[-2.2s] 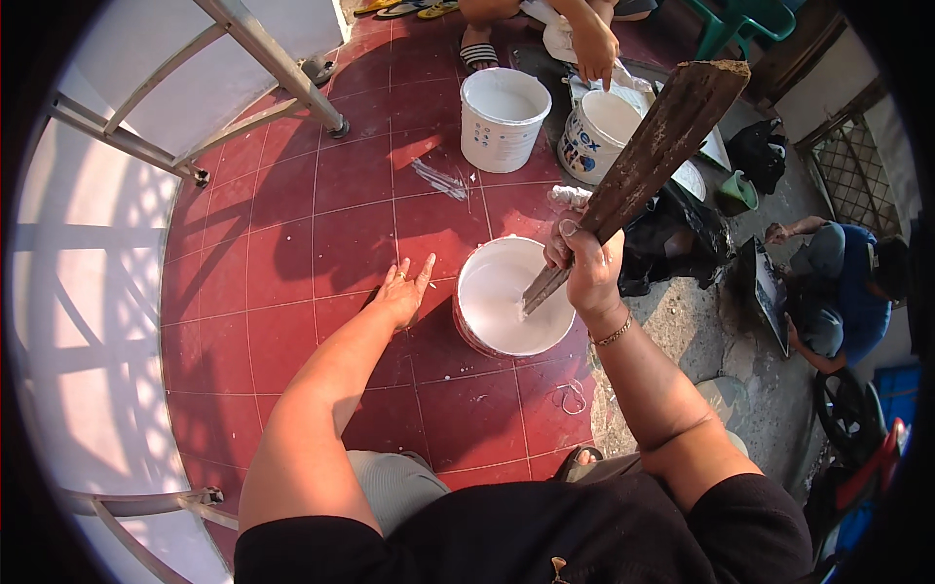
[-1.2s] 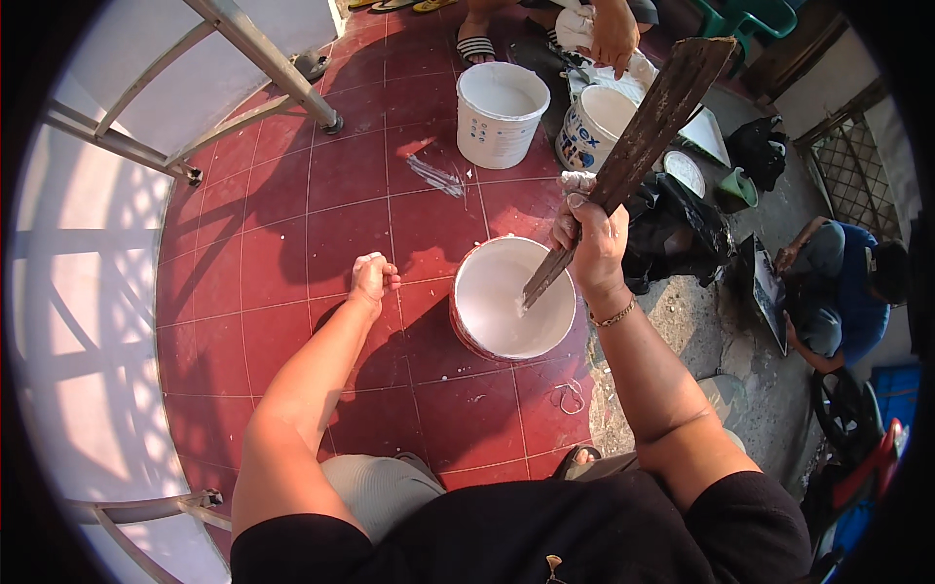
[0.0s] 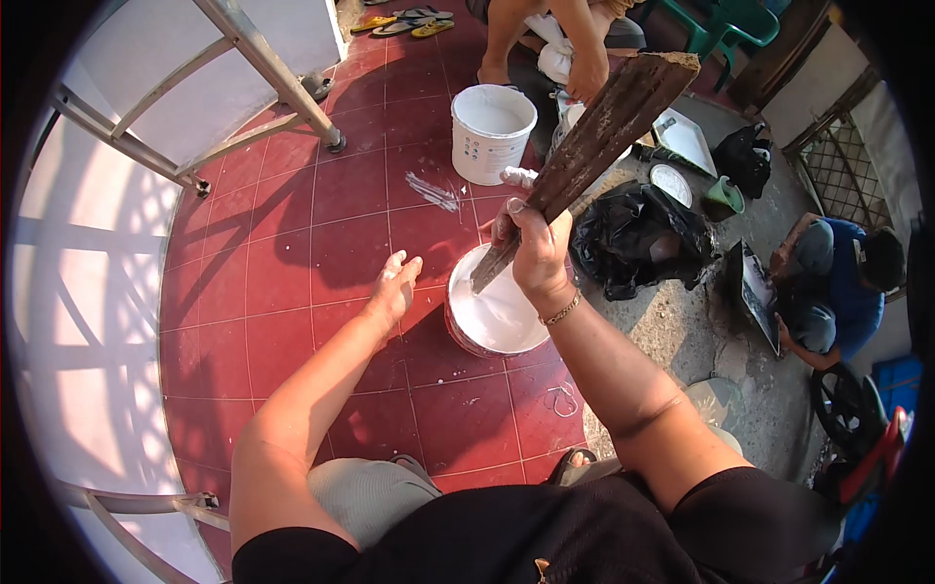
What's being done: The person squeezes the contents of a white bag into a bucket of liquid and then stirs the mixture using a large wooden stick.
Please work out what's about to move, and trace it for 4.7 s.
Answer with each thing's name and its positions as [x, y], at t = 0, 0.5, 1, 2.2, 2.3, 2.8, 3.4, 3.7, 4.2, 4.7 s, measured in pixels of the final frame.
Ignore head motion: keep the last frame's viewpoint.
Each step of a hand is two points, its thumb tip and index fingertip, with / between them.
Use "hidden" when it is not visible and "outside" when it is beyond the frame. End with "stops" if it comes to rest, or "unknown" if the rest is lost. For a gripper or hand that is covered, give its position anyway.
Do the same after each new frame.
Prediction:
large wooden stick: [581, 161] [583, 148] [593, 157] [591, 181] [599, 170] [595, 172] [589, 165] [600, 172] [582, 179] [592, 195]
red bucket with white inside: [501, 299] [501, 299] [504, 311] [507, 323] stops
left hand: [419, 256]/[403, 249] [426, 228]/[420, 250] [429, 245]/[436, 277] [419, 272]/[457, 300] [423, 270]/[458, 298] [420, 272]/[452, 300] [421, 273]/[459, 304] [421, 273]/[467, 304] [420, 276]/[458, 308] [446, 287]/[466, 307]
right hand: [514, 204]/[510, 185] [530, 183]/[529, 171] [541, 193]/[529, 183] [536, 244]/[525, 241] [549, 221]/[538, 214] [544, 216]/[540, 217] [537, 206]/[535, 207] [552, 222]/[538, 216] [541, 232]/[538, 234] [547, 248]/[526, 236]

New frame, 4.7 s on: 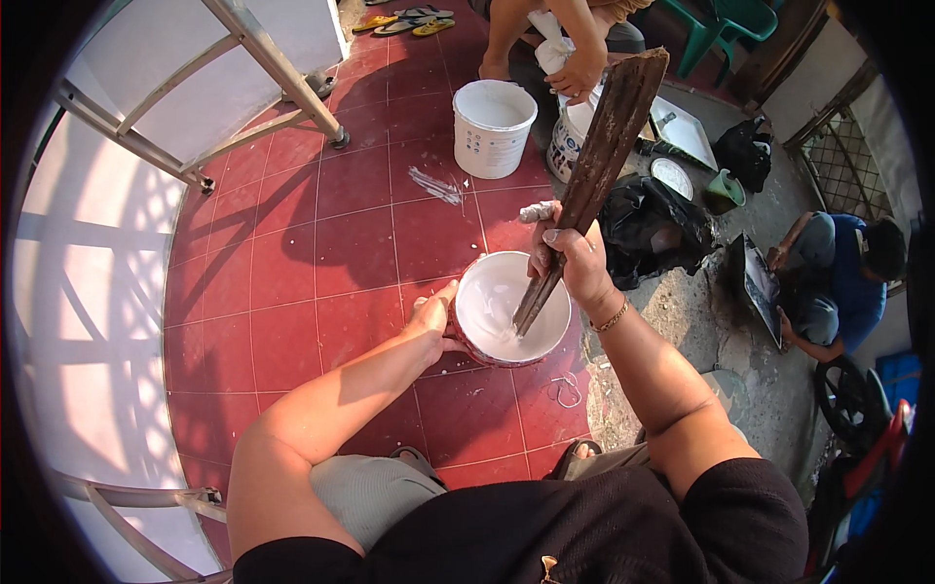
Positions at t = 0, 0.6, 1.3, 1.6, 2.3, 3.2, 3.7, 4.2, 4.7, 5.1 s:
large wooden stick: [592, 181] [602, 156] [551, 169] [606, 159] [570, 174] [658, 170] [714, 222] [719, 227] [622, 145] [580, 142]
right hand: [549, 233]/[527, 221] [550, 180]/[554, 192] [493, 248]/[502, 248] [538, 206]/[539, 221] [500, 240]/[506, 248] [646, 158]/[616, 181] [789, 167]/[731, 173] [791, 180]/[729, 184] [580, 167]/[560, 179] [541, 175]/[532, 180]

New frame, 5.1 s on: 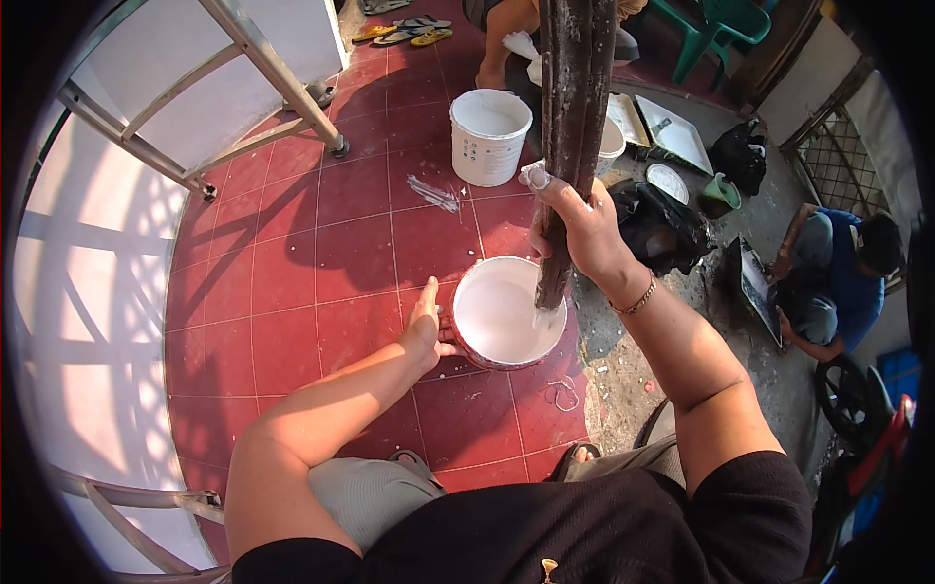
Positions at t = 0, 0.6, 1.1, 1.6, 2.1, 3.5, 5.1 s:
large wooden stick: [571, 146] [566, 146] [611, 144] [580, 169] [557, 178] [615, 197] [626, 197]
left hand: [431, 274]/[456, 307] [434, 272]/[454, 306] [438, 272]/[454, 305] [435, 273]/[466, 307] [435, 271]/[460, 307] [441, 272]/[450, 306] [478, 162]/[485, 140]
right hand: [534, 178]/[525, 184] [532, 187]/[534, 205] [538, 207]/[537, 215] [538, 227]/[539, 243] [520, 237]/[524, 252] [574, 214]/[579, 218] [653, 352]/[661, 315]

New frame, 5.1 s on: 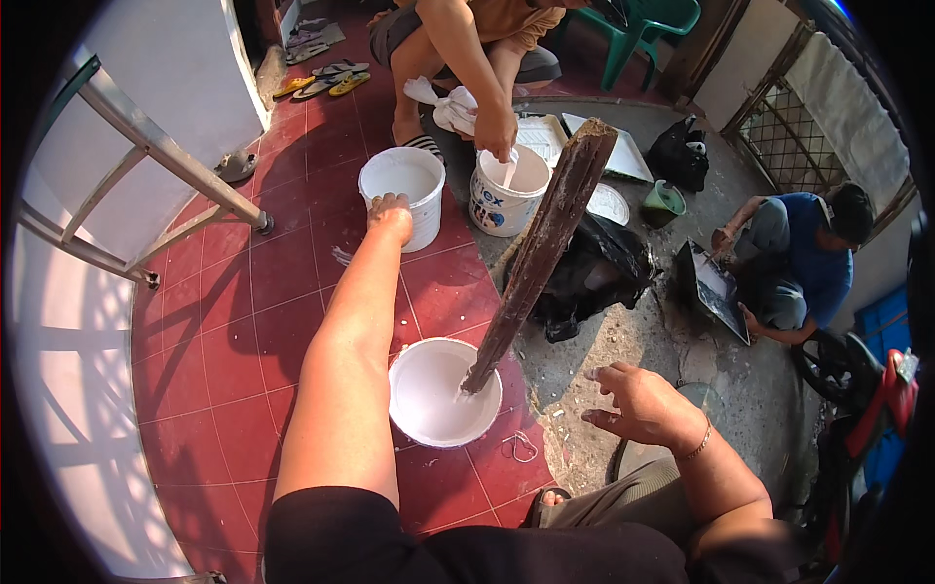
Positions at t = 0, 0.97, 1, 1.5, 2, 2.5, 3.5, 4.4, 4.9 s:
white plastic bucket: [403, 196] [344, 335] [340, 342] [321, 373] [327, 367] [328, 371] [319, 382] [337, 403] [342, 407]
left hand: [396, 227]/[401, 201] [321, 368]/[326, 362] [318, 374]/[323, 369] [295, 366]/[273, 362] [310, 369]/[305, 364] [313, 378]/[305, 363] [286, 393]/[278, 381] [278, 398]/[267, 394] [276, 398]/[266, 392]
right hand: [592, 417]/[598, 375] [551, 432]/[553, 395] [549, 436]/[550, 399] [539, 449]/[537, 411] [533, 456]/[546, 431] [538, 455]/[540, 422] [530, 441]/[529, 412] [420, 397]/[431, 396] [417, 392]/[429, 394]

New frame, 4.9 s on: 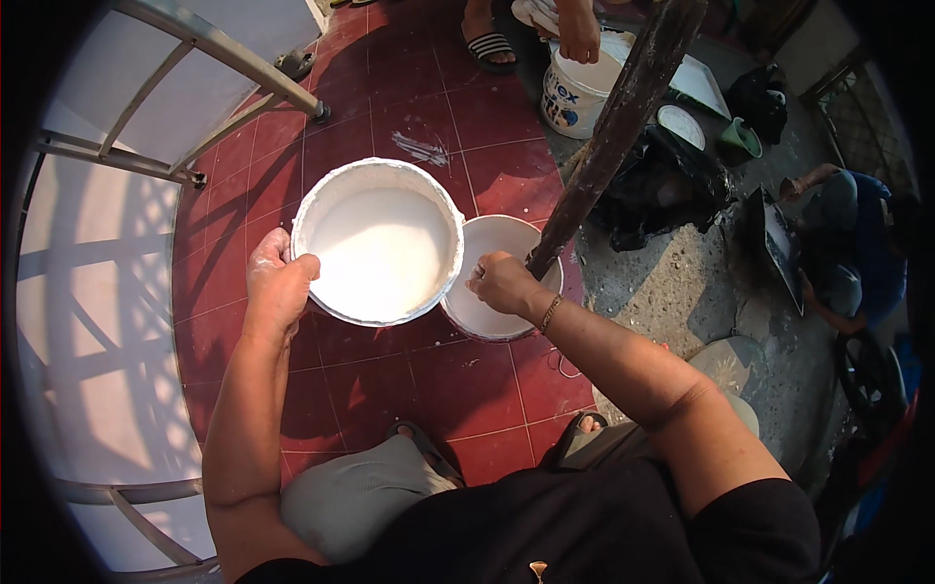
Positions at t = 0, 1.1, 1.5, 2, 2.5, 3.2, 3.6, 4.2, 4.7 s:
white plastic bucket: [378, 242] [393, 239] [399, 236] [402, 233] [407, 233] [386, 223] [415, 185] [455, 176] [445, 178]
left hand: [311, 267]/[300, 259] [323, 247]/[313, 250] [328, 246]/[319, 246] [332, 236]/[323, 236] [338, 233]/[326, 235] [328, 238]/[324, 225] [371, 196]/[366, 191] [419, 179]/[410, 184] [415, 194]/[400, 200]
right hand: [469, 280]/[481, 284] [474, 275]/[472, 274] [468, 283]/[464, 285] [469, 277]/[466, 278] [466, 275]/[469, 277] [498, 290]/[497, 292] [501, 295]/[503, 298] [502, 285]/[505, 289] [468, 197]/[464, 194]

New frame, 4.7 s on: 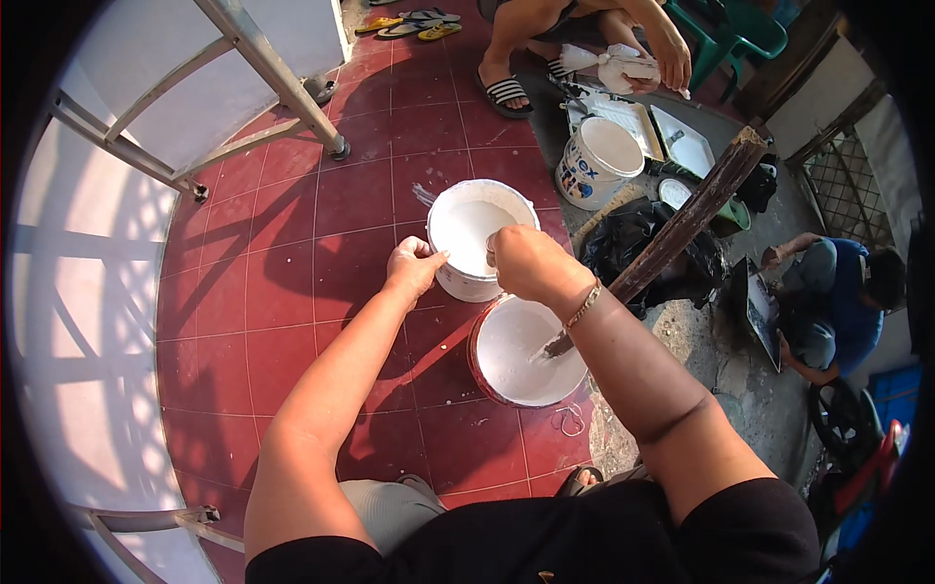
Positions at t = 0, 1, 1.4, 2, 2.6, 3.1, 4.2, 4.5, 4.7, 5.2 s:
white plastic bucket: [479, 238] [497, 236] [494, 237] [489, 237] [489, 237] [489, 237] [494, 234] [488, 234] [492, 234] [513, 209]
left hand: [453, 252]/[436, 256] [460, 253]/[441, 256] [459, 252]/[441, 254] [467, 256]/[432, 210] [492, 282]/[487, 232] [463, 240]/[463, 236] [451, 211]/[441, 213] [463, 257]/[466, 255] [471, 259]/[471, 246] [493, 232]/[476, 211]
right hand: [512, 266]/[506, 262] [489, 251]/[491, 253] [487, 256]/[488, 255] [481, 223]/[487, 228] [465, 189]/[461, 211] [484, 246]/[483, 245] [495, 235]/[493, 233] [492, 255]/[488, 246] [475, 267]/[484, 251] [583, 264]/[577, 266]

